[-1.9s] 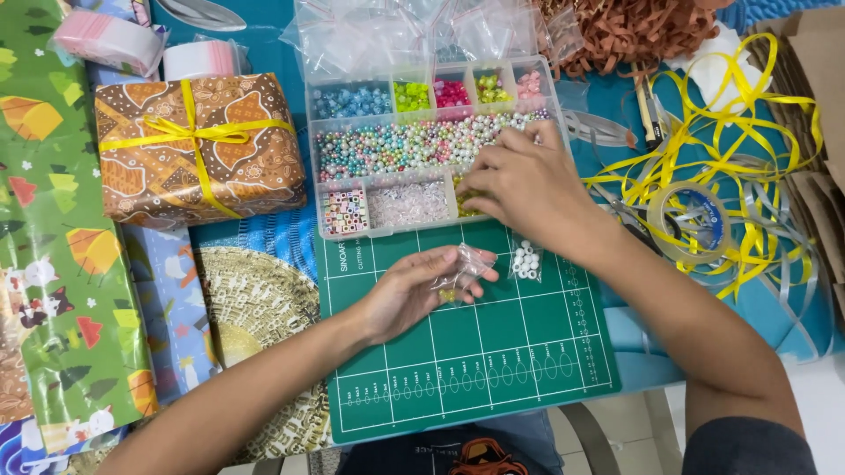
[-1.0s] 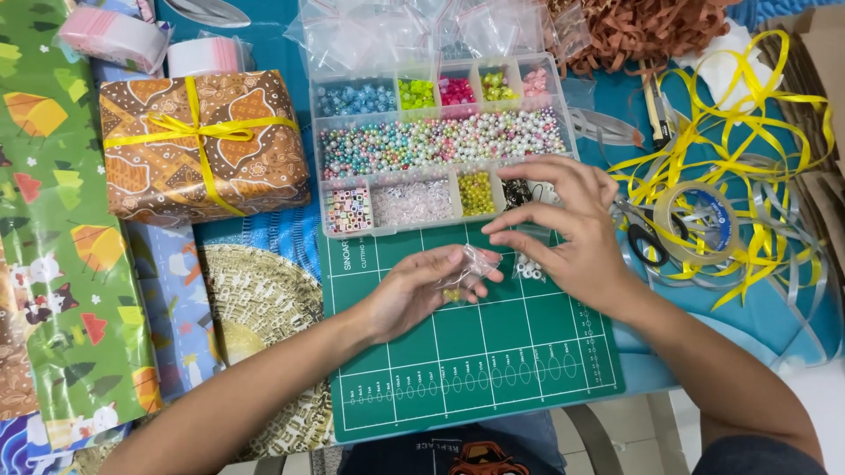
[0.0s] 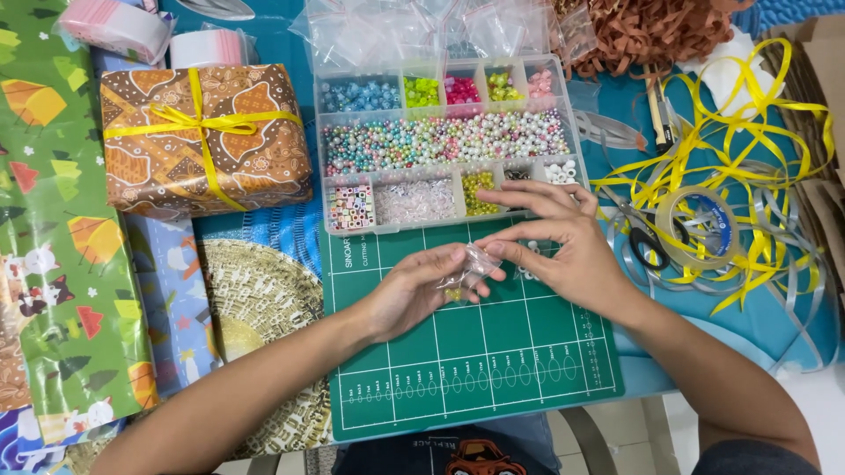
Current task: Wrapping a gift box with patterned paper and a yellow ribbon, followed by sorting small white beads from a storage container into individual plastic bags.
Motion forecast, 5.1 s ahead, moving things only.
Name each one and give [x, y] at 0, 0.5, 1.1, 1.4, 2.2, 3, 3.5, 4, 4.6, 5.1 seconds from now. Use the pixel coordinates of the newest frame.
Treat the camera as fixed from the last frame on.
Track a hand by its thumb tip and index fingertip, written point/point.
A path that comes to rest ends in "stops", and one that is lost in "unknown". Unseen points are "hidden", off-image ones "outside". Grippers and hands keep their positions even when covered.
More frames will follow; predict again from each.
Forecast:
right hand: [487, 247]/[482, 246] [487, 248]/[480, 247] [501, 190]/[501, 184] [471, 204]/[481, 195] [496, 229]/[497, 220] [493, 246]/[490, 243] [491, 250]/[484, 246] [493, 247]/[483, 244] [488, 205]/[482, 188] [476, 193]/[486, 190]

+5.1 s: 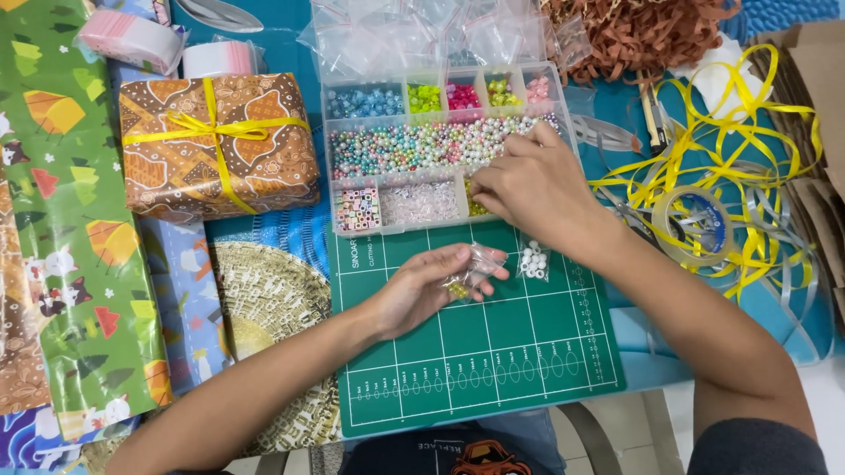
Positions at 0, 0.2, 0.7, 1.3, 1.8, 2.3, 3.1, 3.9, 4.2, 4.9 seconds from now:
right hand: [478, 193]/[488, 190] [490, 208]/[494, 201] [496, 243]/[496, 232] [494, 245]/[491, 234] [496, 244]/[490, 235] [497, 246]/[489, 237] [500, 244]/[491, 208] [482, 212]/[479, 196] [475, 199]/[477, 192] [504, 236]/[492, 229]

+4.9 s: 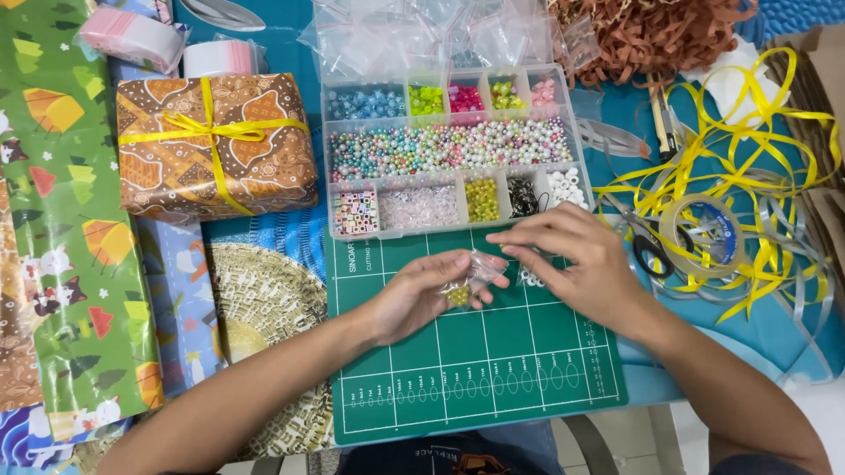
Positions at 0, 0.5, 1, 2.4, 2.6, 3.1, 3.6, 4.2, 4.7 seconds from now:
right hand: [503, 248]/[492, 240] [502, 260]/[488, 252] [502, 264]/[487, 253] [509, 257]/[504, 222] [523, 225]/[509, 208] [493, 211]/[484, 196] [483, 205]/[487, 199] [509, 252]/[503, 247] [505, 256]/[496, 255]

